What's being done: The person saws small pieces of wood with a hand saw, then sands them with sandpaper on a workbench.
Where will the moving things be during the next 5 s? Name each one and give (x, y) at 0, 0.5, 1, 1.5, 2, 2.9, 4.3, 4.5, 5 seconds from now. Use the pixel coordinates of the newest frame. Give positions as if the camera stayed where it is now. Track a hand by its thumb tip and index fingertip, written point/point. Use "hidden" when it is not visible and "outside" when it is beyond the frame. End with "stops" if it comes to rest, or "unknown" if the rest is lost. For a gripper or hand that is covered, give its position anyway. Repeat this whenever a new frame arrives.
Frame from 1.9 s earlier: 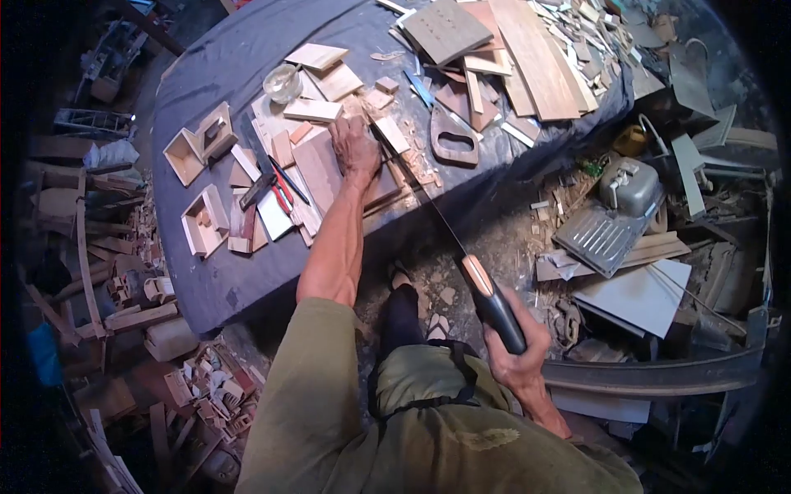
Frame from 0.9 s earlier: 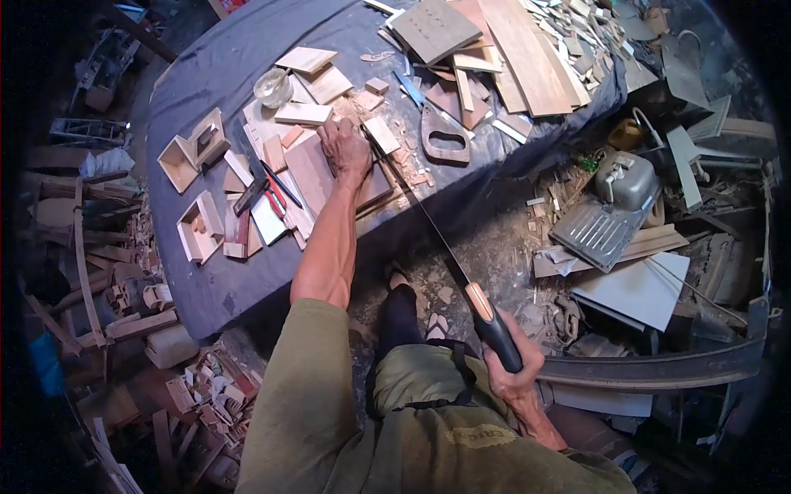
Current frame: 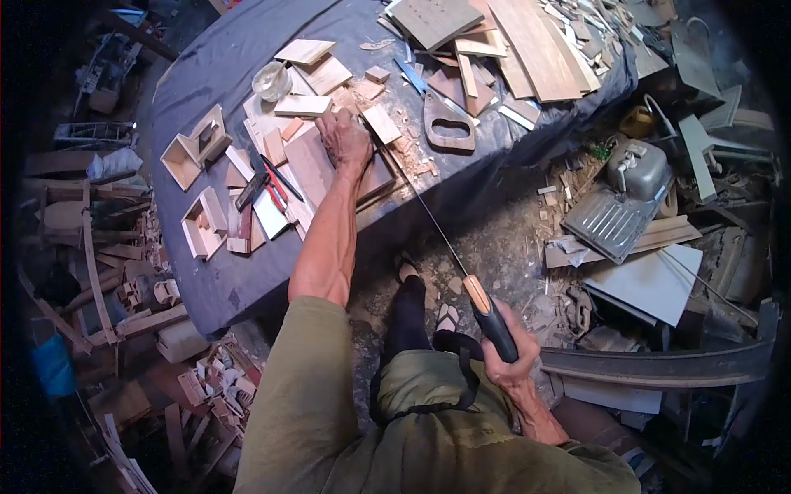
large hand saw with black and orange handle: (454, 253) (451, 255) (430, 212) (451, 256) (424, 203) (437, 233) (435, 232) (453, 262) (438, 218)
right hand: (489, 336)/(496, 301) (486, 335)/(490, 297) (466, 297)/(474, 258) (481, 326)/(485, 291) (466, 289)/(471, 251) (476, 314)/(483, 278) (466, 310)/(475, 276) (483, 335)/(492, 304) (473, 297)/(483, 258)

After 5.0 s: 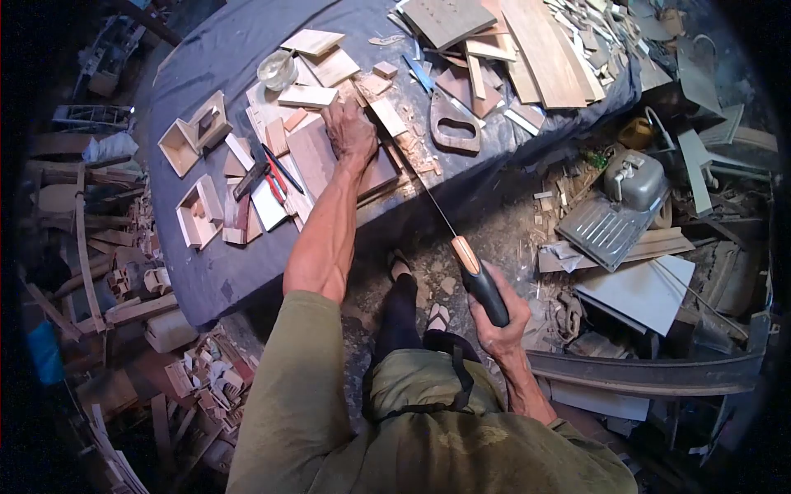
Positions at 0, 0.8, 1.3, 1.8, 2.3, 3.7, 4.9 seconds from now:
large hand saw with black and orange handle: (444, 217) (439, 215) (445, 231) (440, 210) (443, 216) (453, 233) (457, 243)
right hand: (475, 298)/(487, 260) (472, 297)/(482, 257) (476, 305)/(484, 270) (474, 295)/(482, 256) (476, 297)/(485, 263) (481, 311)/(495, 276) (492, 324)/(500, 292)

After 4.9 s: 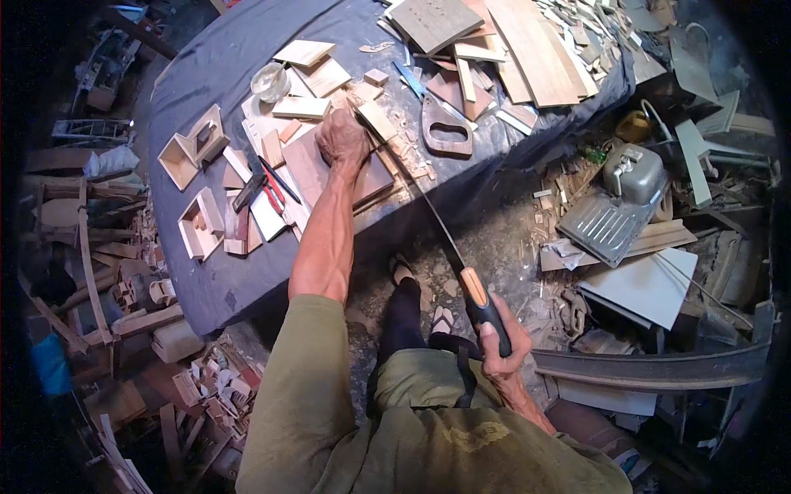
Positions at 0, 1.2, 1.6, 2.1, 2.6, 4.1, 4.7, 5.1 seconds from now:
large hand saw with black and orange handle: (452, 247) (409, 103) (401, 84) (401, 84) (403, 89) (453, 128) (472, 141) (486, 148)
small pale rectangular wood piece: (370, 122) (348, 130) (360, 109) (370, 109) (338, 114) (341, 146) (341, 152) (350, 138)
left hand: (351, 117)/(349, 118) (320, 103)/(315, 89) (339, 79)/(342, 87) (341, 81)/(351, 96) (331, 121)/(332, 109) (329, 143)/(330, 134) (341, 212)/(335, 168) (360, 190)/(342, 152)
right hand: (487, 326)/(494, 294) (405, 173)/(407, 138) (377, 79)/(378, 99) (381, 69)/(382, 91) (428, 144)/(427, 122) (473, 200)/(480, 212) (498, 232)/(505, 237) (516, 240)/(521, 247)

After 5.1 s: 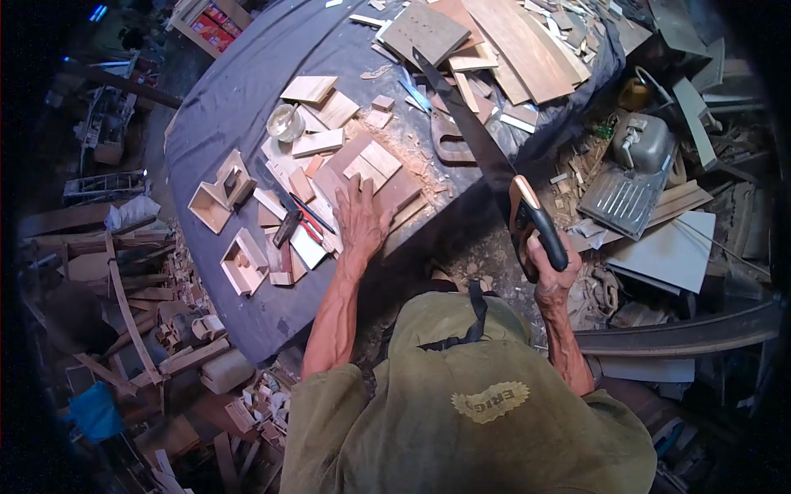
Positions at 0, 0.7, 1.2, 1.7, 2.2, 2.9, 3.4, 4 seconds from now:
large hand saw with black and orange handle: (494, 163) (499, 209) (499, 208) (439, 138) (386, 104) (402, 106) stops
small saw with brown wooden handle: (444, 130) (444, 130) (444, 130) (444, 130) (444, 130) (454, 126) (476, 131) (470, 165)
small pale rectangular wood piece: (372, 167) (377, 153) (381, 150) (385, 154) (365, 160) (365, 160) (365, 160) (377, 152)
left hand: (390, 212)/(368, 181) (381, 173)/(368, 168) (377, 176)/(373, 162) (391, 176)/(376, 159) (393, 123)/(387, 128) (394, 122)/(389, 126) (396, 124)/(390, 129) (374, 142)/(359, 135)
right hand: (532, 239)/(537, 244) (543, 280)/(549, 287) (543, 278)/(546, 281) (471, 213)/(481, 201) (417, 168)/(414, 157) (464, 160)/(460, 145) (499, 155)/(492, 151) (477, 191)/(476, 194)

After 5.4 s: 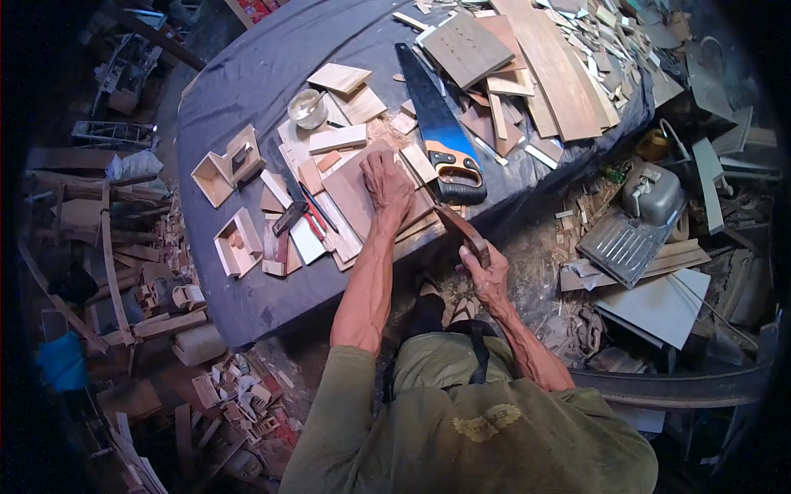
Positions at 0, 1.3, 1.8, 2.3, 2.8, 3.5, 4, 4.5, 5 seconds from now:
left hand: (399, 167)/(393, 155) (401, 168)/(398, 162) (400, 166)/(399, 162) (401, 161)/(398, 158) (427, 216)/(402, 176) (397, 168)/(390, 159) stops
right hand: (462, 247)/(464, 252) (464, 251)/(469, 223) (455, 238)/(455, 209) (468, 250)/(468, 220) (469, 249)/(471, 219) (463, 253)/(464, 222) (454, 241)/(453, 209) (460, 248)/(459, 217) (462, 248)/(461, 217)

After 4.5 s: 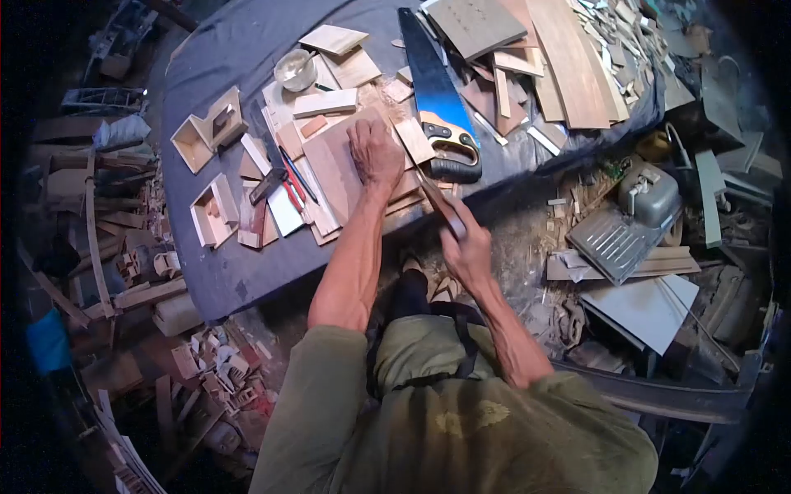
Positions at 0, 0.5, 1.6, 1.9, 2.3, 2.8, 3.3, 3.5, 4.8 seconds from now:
small saw with brown wooden handle: (433, 194) (435, 197) (425, 183) (430, 190) (438, 211) (434, 199) (429, 191) (432, 195) (437, 211)
right hand: (449, 231)/(451, 197) (451, 231)/(453, 197) (437, 213)/(440, 176) (444, 227)/(447, 193) (450, 240)/(454, 206) (447, 228)/(450, 194) (439, 220)/(442, 188) (447, 236)/(449, 201) (448, 239)/(453, 212)

